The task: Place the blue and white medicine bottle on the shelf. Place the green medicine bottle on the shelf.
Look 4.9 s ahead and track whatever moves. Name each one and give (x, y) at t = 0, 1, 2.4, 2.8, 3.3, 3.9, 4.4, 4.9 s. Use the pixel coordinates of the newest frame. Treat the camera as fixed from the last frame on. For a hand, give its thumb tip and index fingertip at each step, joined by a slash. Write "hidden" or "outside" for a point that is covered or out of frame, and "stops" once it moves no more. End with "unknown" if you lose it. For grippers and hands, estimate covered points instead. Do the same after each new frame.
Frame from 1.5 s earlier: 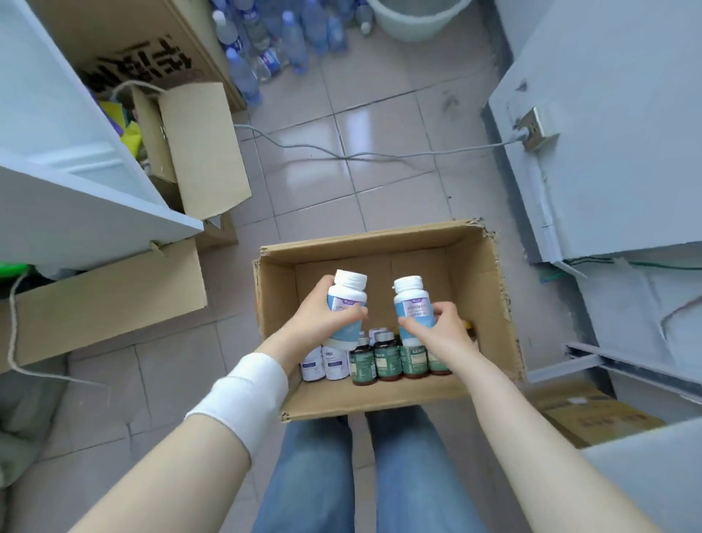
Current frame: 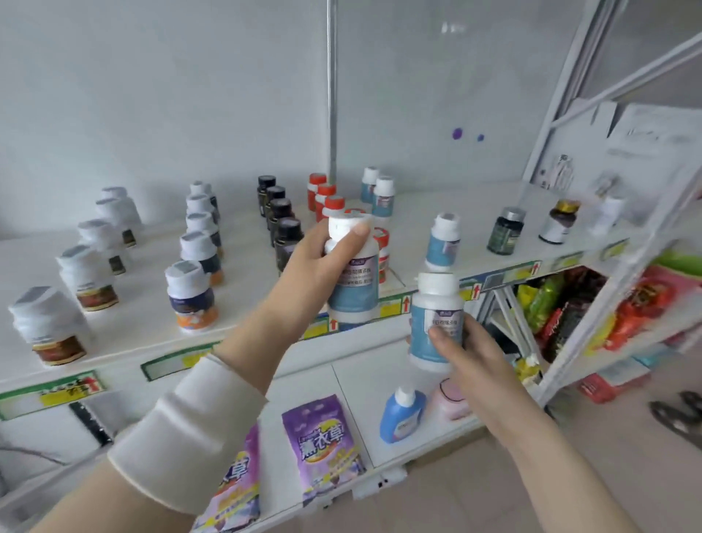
blue and white medicine bottle: (353, 269) (397, 201) (399, 211) stops
blue and white medicine bottle: (437, 321) (421, 212) (417, 222) stops
left hand: (363, 226)/(373, 228) (408, 187)/(396, 179) (158, 257)/(134, 229) unknown
right hand: (424, 328)/(422, 312) (417, 224)/(416, 206) (232, 234)/(215, 203) outside outside outside outside outside

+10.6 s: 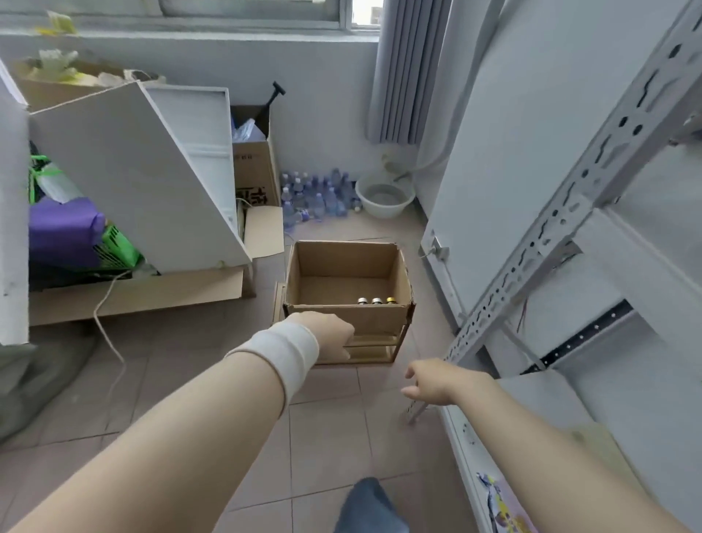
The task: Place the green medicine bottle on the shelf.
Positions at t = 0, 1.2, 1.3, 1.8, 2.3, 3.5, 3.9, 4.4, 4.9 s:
green medicine bottle with silver cap: hidden (364, 323) (363, 326) (348, 282) (378, 206) hidden hidden hidden hidden
green medicine bottle with silver cap: hidden (377, 308) (376, 310) (376, 268) (396, 218) hidden hidden hidden hidden
left hand: (350, 351)/(344, 340) (366, 302)/(354, 309) (369, 303)/(357, 310) (350, 260)/(347, 266) (385, 186)/(386, 196) unknown
right hand: (400, 387)/(406, 373) (370, 309)/(376, 302) (370, 311)/(375, 306) (370, 271)/(373, 260) (393, 223)/(394, 220) unknown

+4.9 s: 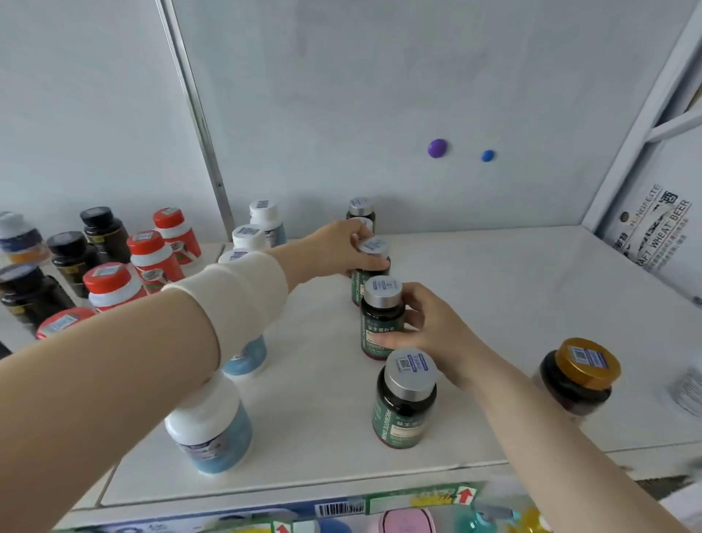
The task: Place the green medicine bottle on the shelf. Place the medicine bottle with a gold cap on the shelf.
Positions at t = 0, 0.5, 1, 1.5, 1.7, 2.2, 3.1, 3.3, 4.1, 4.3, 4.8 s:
green medicine bottle with silver cap: (371, 270) (371, 275) (381, 285) stops
left hand: (389, 264)/(377, 246) (391, 267)/(377, 245) (260, 210)/(247, 183) unknown
right hand: (370, 337)/(379, 296) (370, 345)/(376, 299) (319, 228)/(337, 188) unknown

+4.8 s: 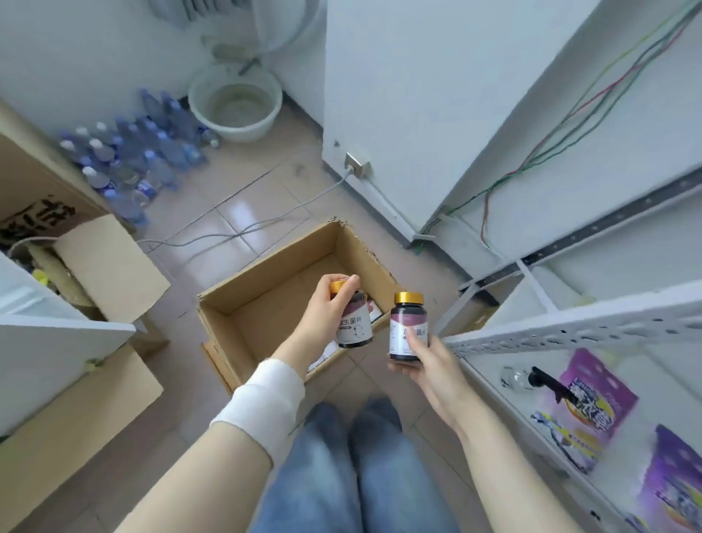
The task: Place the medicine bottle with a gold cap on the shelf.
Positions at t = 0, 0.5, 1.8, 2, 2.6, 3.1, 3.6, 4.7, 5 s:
medicine bottle with gold cap: (351, 313) outside hidden hidden hidden hidden hidden hidden hidden
medicine bottle with gold cap: (408, 326) outside hidden hidden hidden hidden hidden hidden hidden
left hand: (355, 275)/(354, 279) outside unknown
right hand: (403, 330)/(396, 326) outside unknown

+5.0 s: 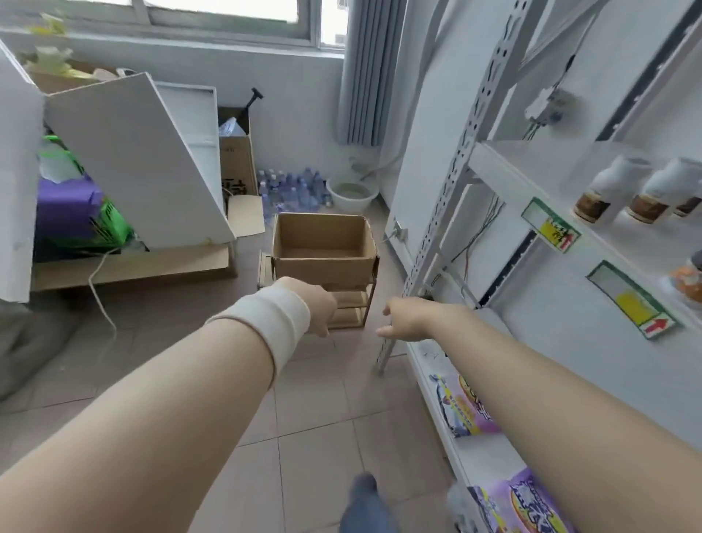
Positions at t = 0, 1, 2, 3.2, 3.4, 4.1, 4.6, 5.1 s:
medicine bottle with gold cap: hidden (340, 237) (339, 266) (400, 236) (435, 304) hidden hidden hidden
medicine bottle with gold cap: hidden (349, 235) (353, 272) (400, 252) (431, 338) hidden hidden hidden
left hand: (329, 332)/(324, 318) (318, 231)/(316, 237) (341, 259)/(337, 263) (415, 214)/(418, 224) (462, 272)/(469, 299) unknown
right hand: (375, 326)/(389, 309) (354, 236)/(360, 239) (348, 271)/(359, 272) (396, 235)/(408, 262) (427, 313)/(447, 346) unknown

